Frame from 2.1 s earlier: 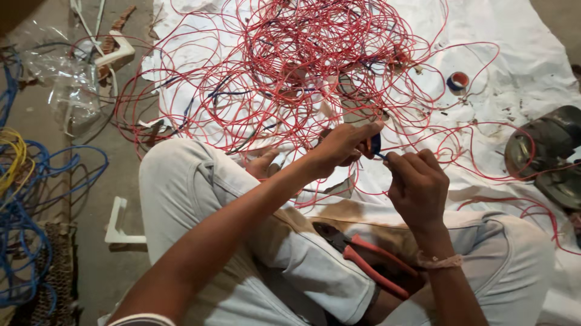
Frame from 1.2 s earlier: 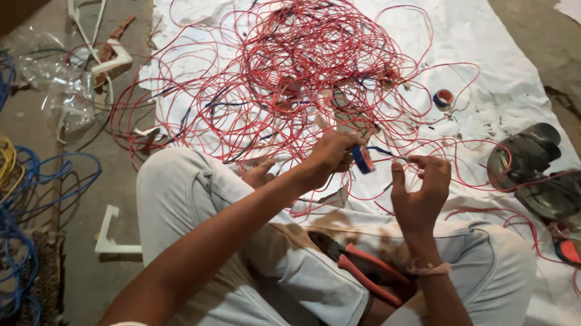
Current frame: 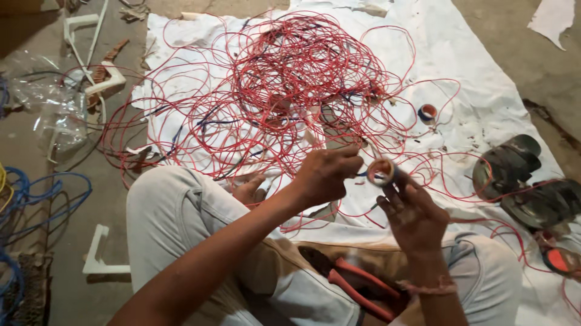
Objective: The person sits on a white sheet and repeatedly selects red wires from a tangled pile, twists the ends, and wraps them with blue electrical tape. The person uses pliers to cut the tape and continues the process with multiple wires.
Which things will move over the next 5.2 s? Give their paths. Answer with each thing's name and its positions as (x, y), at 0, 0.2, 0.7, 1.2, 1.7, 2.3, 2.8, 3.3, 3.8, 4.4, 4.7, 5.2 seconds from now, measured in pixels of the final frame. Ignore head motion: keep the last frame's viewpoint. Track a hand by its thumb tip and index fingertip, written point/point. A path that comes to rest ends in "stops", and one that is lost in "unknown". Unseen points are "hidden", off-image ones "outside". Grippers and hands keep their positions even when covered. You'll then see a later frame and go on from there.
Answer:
blue electrical tape roll: (381, 172) (358, 192) (374, 183) (381, 156) (375, 187) (379, 173) (378, 178) (371, 176) (407, 152) (370, 182) (374, 183) (389, 193)
red wire with taped splices: (363, 174) (356, 179) (369, 171) (365, 171) (378, 173) (361, 159) (369, 166) (371, 165) (395, 163) (375, 167) (366, 166) (376, 175)
left hand: (346, 173)/(349, 171) (352, 186)/(348, 176) (360, 170)/(354, 169) (351, 172)/(352, 167) (366, 171)/(358, 169) (349, 159)/(344, 153) (359, 164)/(358, 159) (357, 172)/(355, 164) (362, 178)/(383, 165) (367, 163)/(352, 161) (355, 165)/(351, 162) (363, 178)/(369, 171)
right hand: (416, 192)/(403, 182) (356, 212)/(357, 199) (375, 178)/(391, 182) (380, 196)/(389, 164) (382, 186)/(417, 186) (382, 200)/(380, 171) (367, 186)/(378, 181) (368, 182)/(384, 175) (390, 196)/(399, 160) (377, 176)/(402, 178) (378, 182)/(374, 186) (370, 191)/(388, 193)

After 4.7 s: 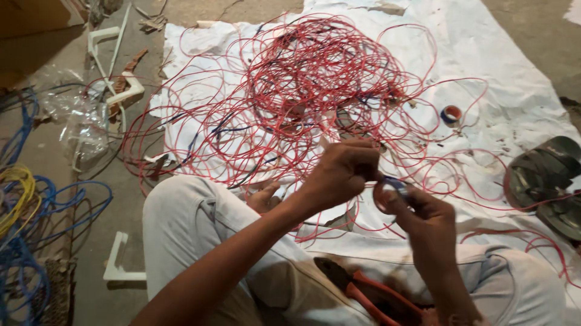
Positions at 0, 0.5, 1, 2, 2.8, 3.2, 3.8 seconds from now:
blue electrical tape roll: (389, 195) (406, 205) (404, 201) (376, 201) (385, 201) (394, 197) (384, 202)
red wire with taped splices: (381, 177) (392, 189) (388, 184) (374, 185) (384, 187) stops
left hand: (369, 176)/(365, 174) (378, 191)/(384, 185) (383, 185)/(375, 184) (365, 186)/(362, 181) (368, 189)/(372, 184) (372, 188)/(370, 187) (378, 189)/(371, 185)
right hand: (394, 194)/(390, 198) (386, 203)/(405, 205) (404, 197)/(402, 202) (376, 194)/(389, 197) (391, 198)/(412, 198) (393, 198)/(393, 197) (401, 194)/(390, 199)

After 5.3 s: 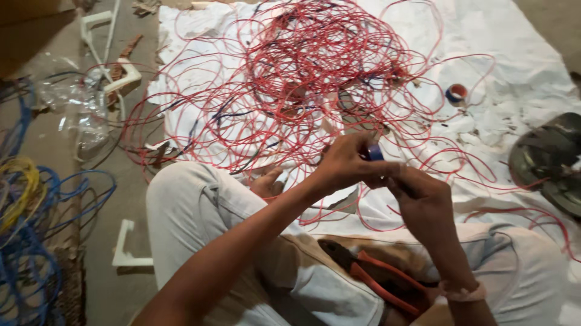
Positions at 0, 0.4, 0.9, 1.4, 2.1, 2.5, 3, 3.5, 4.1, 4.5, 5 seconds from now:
blue electrical tape roll: (372, 154) (374, 198) (379, 159) (368, 167) (386, 168) (383, 155) (370, 194) (389, 173) (363, 180) (390, 176) (392, 173)
red wire with taped splices: (386, 177) (379, 178) (389, 178) (379, 179) (392, 183) (384, 178) (374, 179) (395, 185) (376, 178) (397, 176) (401, 185)
left hand: (398, 169)/(376, 166) (377, 171)/(361, 167) (376, 139)/(380, 166) (378, 168)/(373, 177) (378, 185)/(396, 170) (390, 163)/(378, 174) (375, 173)/(367, 184) (390, 180)/(399, 167) (377, 171)/(354, 186) (392, 164)/(385, 174) (396, 196)/(390, 173)
right hand: (390, 183)/(388, 180) (391, 182)/(390, 174) (394, 181)/(394, 176) (390, 186)/(388, 178) (397, 187)/(394, 177) (392, 181)/(391, 181) (387, 185)/(387, 180) (398, 188)/(395, 180) (390, 190)/(382, 177) (400, 178)/(403, 175) (399, 184)/(390, 168)

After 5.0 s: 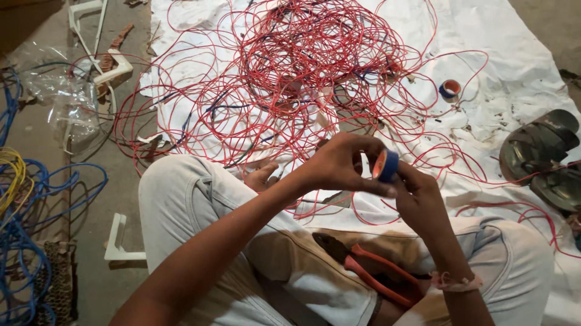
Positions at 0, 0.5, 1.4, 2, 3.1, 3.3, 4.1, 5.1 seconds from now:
blue electrical tape roll: (385, 166) (365, 162) (382, 186) (397, 169) (386, 175) (395, 163) (377, 159) (383, 190)
red wire with taped splices: (394, 178) (370, 175) (384, 176) (401, 179) (402, 168) (404, 177) (384, 177) (398, 172)
left hand: (389, 188)/(383, 166) (378, 145)/(365, 153) (383, 219)/(365, 188) (410, 198)/(384, 174) (382, 140)/(381, 166) (389, 175)/(396, 162) (383, 139)/(374, 168) (373, 168)/(368, 171)
right hand: (392, 177)/(383, 162) (386, 190)/(375, 176) (388, 189)/(395, 164) (391, 181)/(401, 171) (413, 177)/(405, 163) (405, 181)/(400, 167) (395, 185)/(390, 176) (390, 170)/(371, 175)

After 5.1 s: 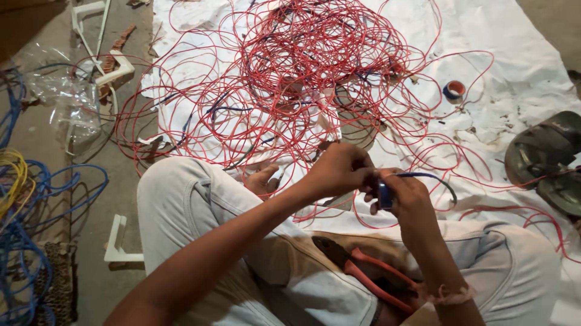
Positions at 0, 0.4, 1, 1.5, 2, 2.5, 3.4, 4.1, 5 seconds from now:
blue electrical tape roll: (384, 194) (362, 203) (392, 194) (418, 185) (436, 183) (462, 184) (420, 183) (502, 187) hidden
red wire with taped splices: (399, 176) (381, 173) (339, 151) (330, 124) (419, 157) (436, 151) (391, 168) (485, 113) hidden
left hand: (374, 171)/(370, 174) (360, 159)/(355, 164) (323, 101)/(316, 115) (315, 121)/(304, 115) (285, 96)/(296, 88) (310, 123)/(314, 125) (378, 174)/(379, 179) (334, 139)/(335, 134) (264, 94)/(264, 73)
right hand: (391, 174)/(372, 179) (365, 180)/(355, 199) (320, 200)/(325, 214) (437, 163)/(429, 161) (460, 156)/(447, 160) (485, 158)/(476, 162) (400, 166)/(400, 177) (532, 166)/(521, 181) (496, 171)/(490, 173)

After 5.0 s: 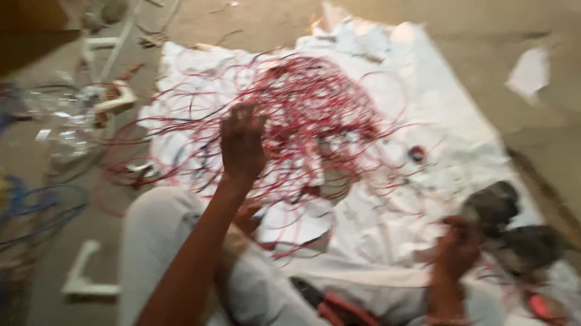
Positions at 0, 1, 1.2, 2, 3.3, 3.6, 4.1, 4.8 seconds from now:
red wire with taped splices: hidden (371, 196) (374, 203) (372, 194) (369, 210) (356, 200) (371, 198) (386, 213)
left hand: (260, 139)/(263, 121) (347, 198)/(350, 195) (360, 207)/(354, 201) (359, 194)/(356, 199) (346, 208)/(370, 191) (304, 167)/(313, 169) (326, 190)/(332, 171) (263, 139)/(267, 142)
right hand: (451, 225)/(447, 227) (421, 212)/(413, 222) (428, 210)/(420, 222) (417, 213)/(411, 221) (368, 224)/(370, 224) (384, 223)/(388, 224) (385, 224)/(384, 220) (395, 230)/(400, 228)

